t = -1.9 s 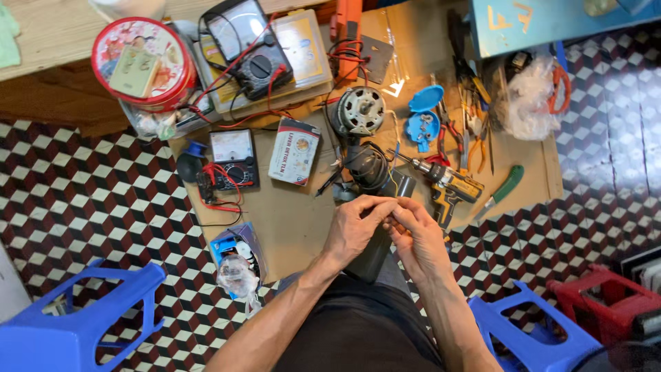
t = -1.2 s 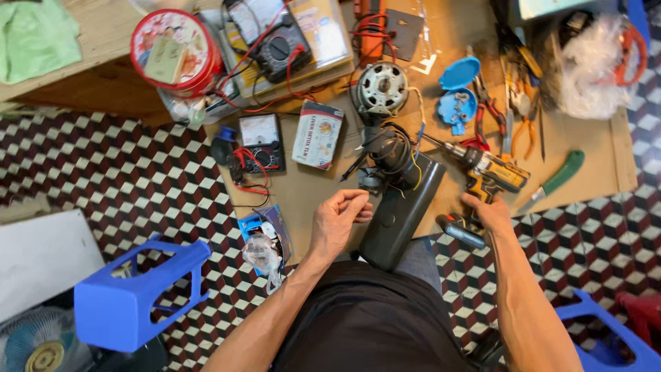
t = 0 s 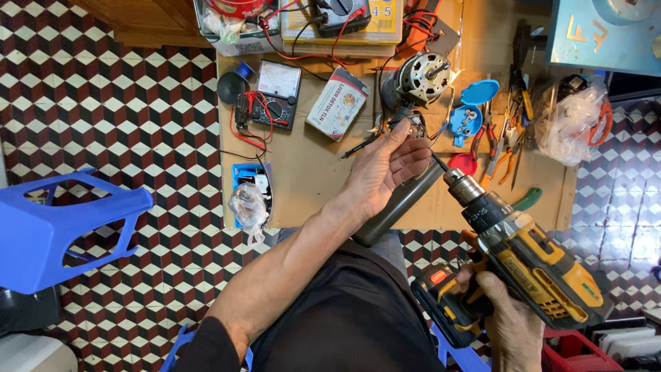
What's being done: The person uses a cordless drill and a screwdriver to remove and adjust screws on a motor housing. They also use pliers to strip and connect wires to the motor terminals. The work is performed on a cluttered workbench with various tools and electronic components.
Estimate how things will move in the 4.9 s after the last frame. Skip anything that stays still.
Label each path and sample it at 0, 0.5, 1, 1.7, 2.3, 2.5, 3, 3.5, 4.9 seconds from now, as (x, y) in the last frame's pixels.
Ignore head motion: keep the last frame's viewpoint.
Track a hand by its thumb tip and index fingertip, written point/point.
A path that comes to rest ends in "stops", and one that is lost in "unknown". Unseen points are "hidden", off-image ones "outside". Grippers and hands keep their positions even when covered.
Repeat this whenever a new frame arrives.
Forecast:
yellow and black cordless drill: (527, 263) (515, 267) (487, 267) (473, 173) (481, 157) (484, 151) (490, 139) (500, 116) (514, 121)
metal fan motor with black plastic stand: (410, 124) (410, 124) (410, 124) (410, 124) (410, 124) (406, 144) (408, 148) (407, 148) (404, 140)
small metal screw: (430, 151) (408, 141) (403, 143) (417, 104) hidden hidden hidden hidden hidden
left hand: (397, 126)/(407, 135) (398, 132)/(405, 142) (398, 132)/(405, 145) (416, 113)/(423, 106) (407, 109)/(404, 96) (404, 112)/(426, 46) (411, 118)/(440, 55) stops
right hand: (479, 271)/(485, 243) (470, 276)/(479, 248) (447, 268)/(459, 253) (435, 193)/(451, 174) (445, 179)/(458, 168) (446, 175)/(456, 173) (448, 167)/(464, 149) (458, 146)/(473, 136) (497, 155)/(511, 130)

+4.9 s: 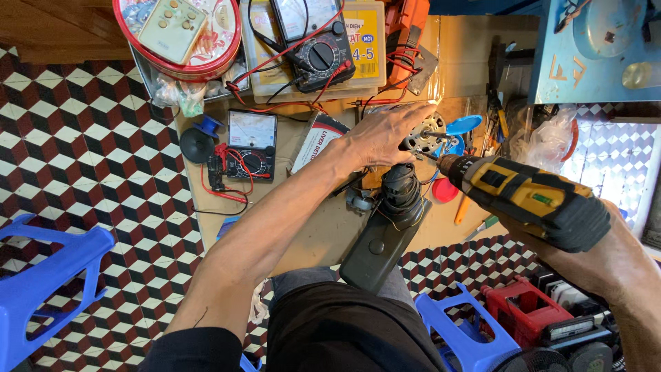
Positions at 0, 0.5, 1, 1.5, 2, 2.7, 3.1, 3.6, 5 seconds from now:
yellow and black cordless drill: (527, 200) (523, 200) (524, 194) (530, 191) (531, 185) (536, 188) (538, 181) (555, 176) (549, 169)
left hand: (411, 163)/(435, 103) (419, 164)/(432, 102) (396, 182)/(373, 164) (423, 187)/(407, 174) (420, 187)/(400, 175) (420, 189)/(400, 175) (422, 189)/(401, 174) (423, 180)/(414, 168) (419, 178)/(414, 175)
right hand: (511, 232)/(520, 199) (506, 233)/(522, 209) (490, 220)/(492, 188) (500, 222)/(497, 192) (497, 219)/(485, 201) (498, 215)/(498, 190) (503, 216)/(504, 190) (513, 210)/(518, 181) (510, 212)/(510, 186)

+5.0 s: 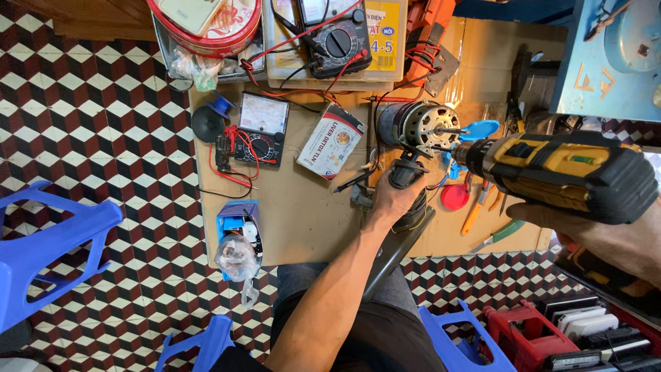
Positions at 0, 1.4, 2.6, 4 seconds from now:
yellow and black cordless drill: (563, 174) (544, 181) (543, 183) (530, 260)
metal fan motor with black plastic stand: (408, 169) (407, 171) (406, 173) (403, 193)
left hand: (426, 177)/(420, 174) (426, 178)/(419, 172) (426, 181)/(419, 173) (395, 161)/(392, 145)
right hand: (517, 216)/(520, 190) (535, 208)/(531, 172) (538, 189)/(528, 157) (508, 271)/(506, 259)

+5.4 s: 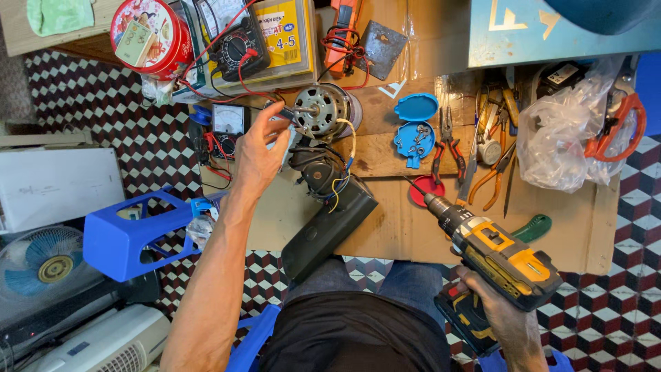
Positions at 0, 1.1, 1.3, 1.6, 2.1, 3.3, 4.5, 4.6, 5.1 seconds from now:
yellow and black cordless drill: (498, 256) (414, 294) (417, 295) (451, 322) (515, 230) (475, 187) (418, 203) (414, 203) (427, 195)
metal fan motor with black plastic stand: (322, 170) (327, 176) (327, 178) (332, 173) (322, 156) (310, 168) (312, 166) (311, 167) (317, 164)
left hand: (289, 132)/(280, 100) (330, 151)/(338, 87) (329, 153)/(338, 88) (339, 147)/(334, 77) (369, 101)/(303, 79) (276, 93)/(301, 101) (312, 132)/(287, 101) (301, 138)/(296, 102) (296, 132)/(279, 110)
right hand: (464, 271)/(463, 261) (374, 298)/(385, 283) (379, 301)/(390, 283) (408, 317)/(415, 302) (469, 246)/(472, 230) (445, 215)/(443, 195) (387, 229)/(383, 207) (383, 229)/(377, 211) (398, 216)/(394, 196)

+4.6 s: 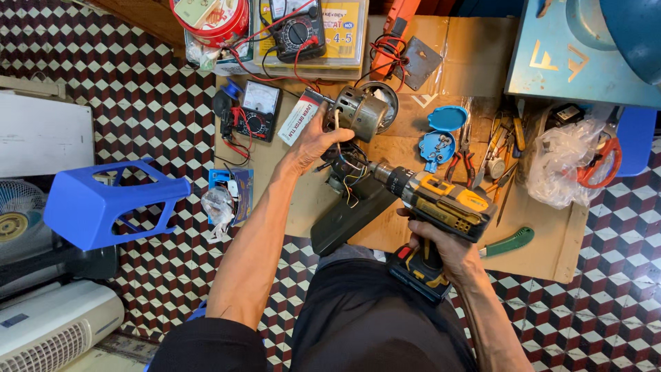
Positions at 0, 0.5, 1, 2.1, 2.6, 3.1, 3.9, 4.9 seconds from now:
yellow and black cordless drill: (442, 205) (452, 200) (448, 200) (441, 197) (441, 197) (441, 193) (440, 190) (455, 201)
left hand: (349, 135)/(343, 104) (339, 130)/(323, 108) (340, 130)/(339, 134) (339, 129)/(337, 135) (339, 130)/(337, 137) (340, 130)/(338, 135) (340, 131)/(338, 138) (322, 120)/(330, 124)
right hand: (413, 223)/(407, 208) (426, 214)/(420, 198) (424, 215)/(417, 199) (417, 211)/(409, 195) (418, 211)/(409, 194) (427, 201)/(413, 192) (427, 200)/(420, 195) (438, 208)/(426, 197)

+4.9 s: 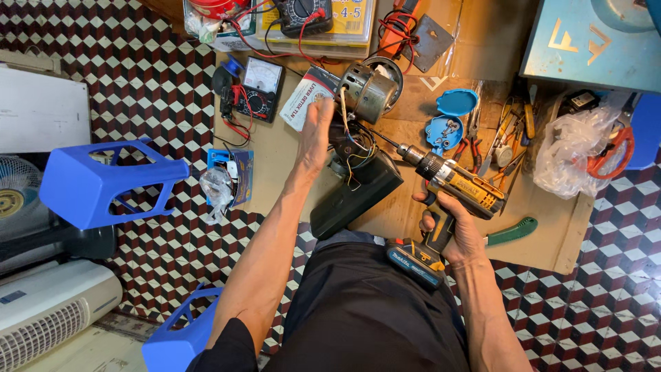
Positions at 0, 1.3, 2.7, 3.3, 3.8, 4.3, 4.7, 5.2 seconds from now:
yellow and black cordless drill: (460, 188) (434, 188) (446, 180) (447, 174) (446, 169) (449, 172) (490, 243) (522, 203)
left hand: (327, 100)/(335, 106) (327, 87)/(345, 101) (333, 98)/(337, 105) (336, 102)/(348, 101) (349, 108)/(358, 102) (352, 110)/(361, 104) (339, 119)/(343, 115) (310, 146)/(315, 139)
right hand: (442, 195)/(430, 183) (417, 193)/(404, 184) (428, 188)/(421, 171) (430, 183)/(421, 166) (429, 179)/(422, 164) (431, 180)/(424, 167) (474, 247)/(466, 232) (520, 192)/(510, 180)

